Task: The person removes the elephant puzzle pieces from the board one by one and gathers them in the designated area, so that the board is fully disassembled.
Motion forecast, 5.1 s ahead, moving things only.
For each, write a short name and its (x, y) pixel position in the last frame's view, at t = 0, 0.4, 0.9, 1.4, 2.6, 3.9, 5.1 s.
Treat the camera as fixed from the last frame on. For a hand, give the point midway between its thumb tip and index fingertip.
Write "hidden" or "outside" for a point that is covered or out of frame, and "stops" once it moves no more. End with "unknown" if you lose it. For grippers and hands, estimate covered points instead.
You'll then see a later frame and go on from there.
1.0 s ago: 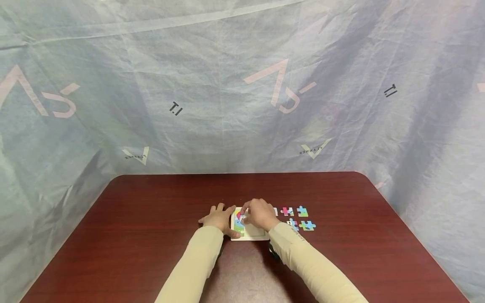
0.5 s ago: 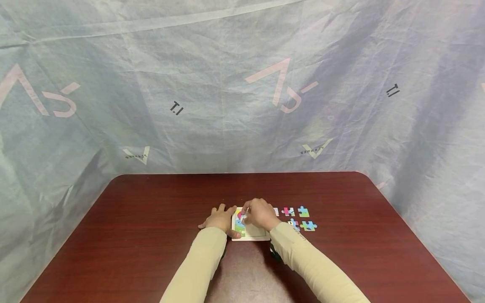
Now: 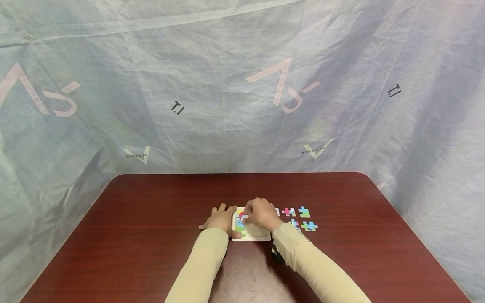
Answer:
yellow and pink puzzle piece: (241, 215) (241, 215) (241, 216) (241, 216) (247, 216) (273, 217) (282, 232)
right hand: (247, 220) (247, 217) (247, 219) (246, 219) (251, 218) (277, 219) (288, 235)

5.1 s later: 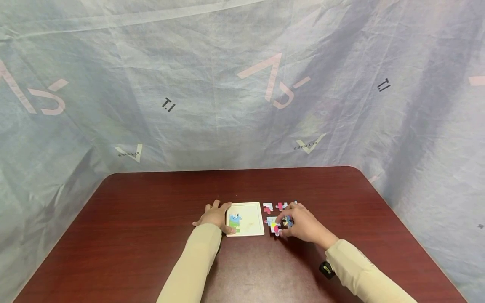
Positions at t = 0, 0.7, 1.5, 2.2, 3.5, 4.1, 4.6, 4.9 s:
right hand: (281, 230) (281, 237) (275, 221) (261, 212) (243, 215) stops

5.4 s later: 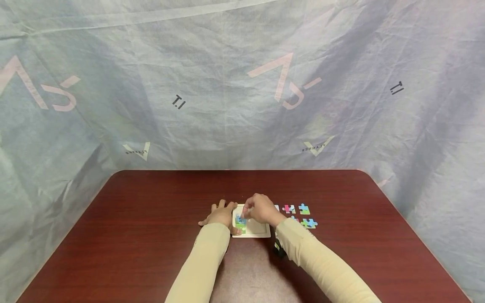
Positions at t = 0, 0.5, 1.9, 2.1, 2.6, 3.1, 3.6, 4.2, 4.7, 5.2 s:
light blue puzzle piece: (241, 220) (248, 216) (250, 218) (251, 216) (257, 209) (266, 210) (278, 214) (289, 221) (294, 229) (298, 237)
right hand: (246, 216) (253, 214) (255, 221) (257, 219) (262, 211) (271, 212) (281, 215) (292, 222) (299, 231) (303, 239)

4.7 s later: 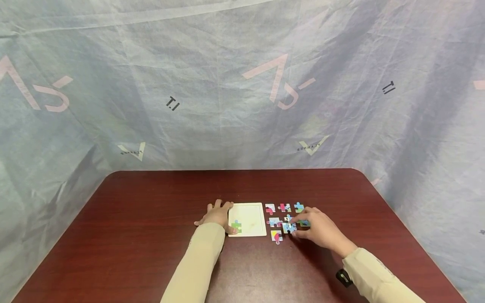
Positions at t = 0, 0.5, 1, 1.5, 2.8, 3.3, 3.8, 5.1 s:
light blue puzzle piece: (289, 227) (293, 235) stops
right hand: (294, 229) (298, 237) (298, 239) (293, 226) (252, 225) (244, 227) stops

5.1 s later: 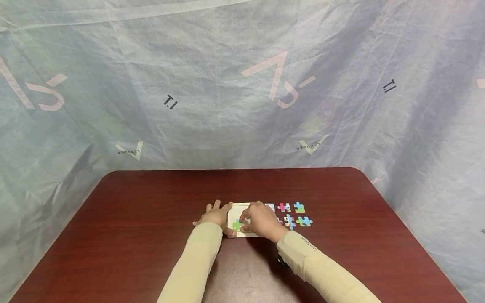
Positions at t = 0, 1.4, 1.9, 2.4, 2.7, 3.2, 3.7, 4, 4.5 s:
green puzzle piece: (237, 226) (243, 222) (249, 218) (260, 217) (270, 218) (284, 220) (293, 221) (300, 224) (309, 232)
right hand: (244, 227) (249, 224) (254, 220) (266, 220) (275, 220) (289, 222) (299, 223) (306, 226) (314, 234)

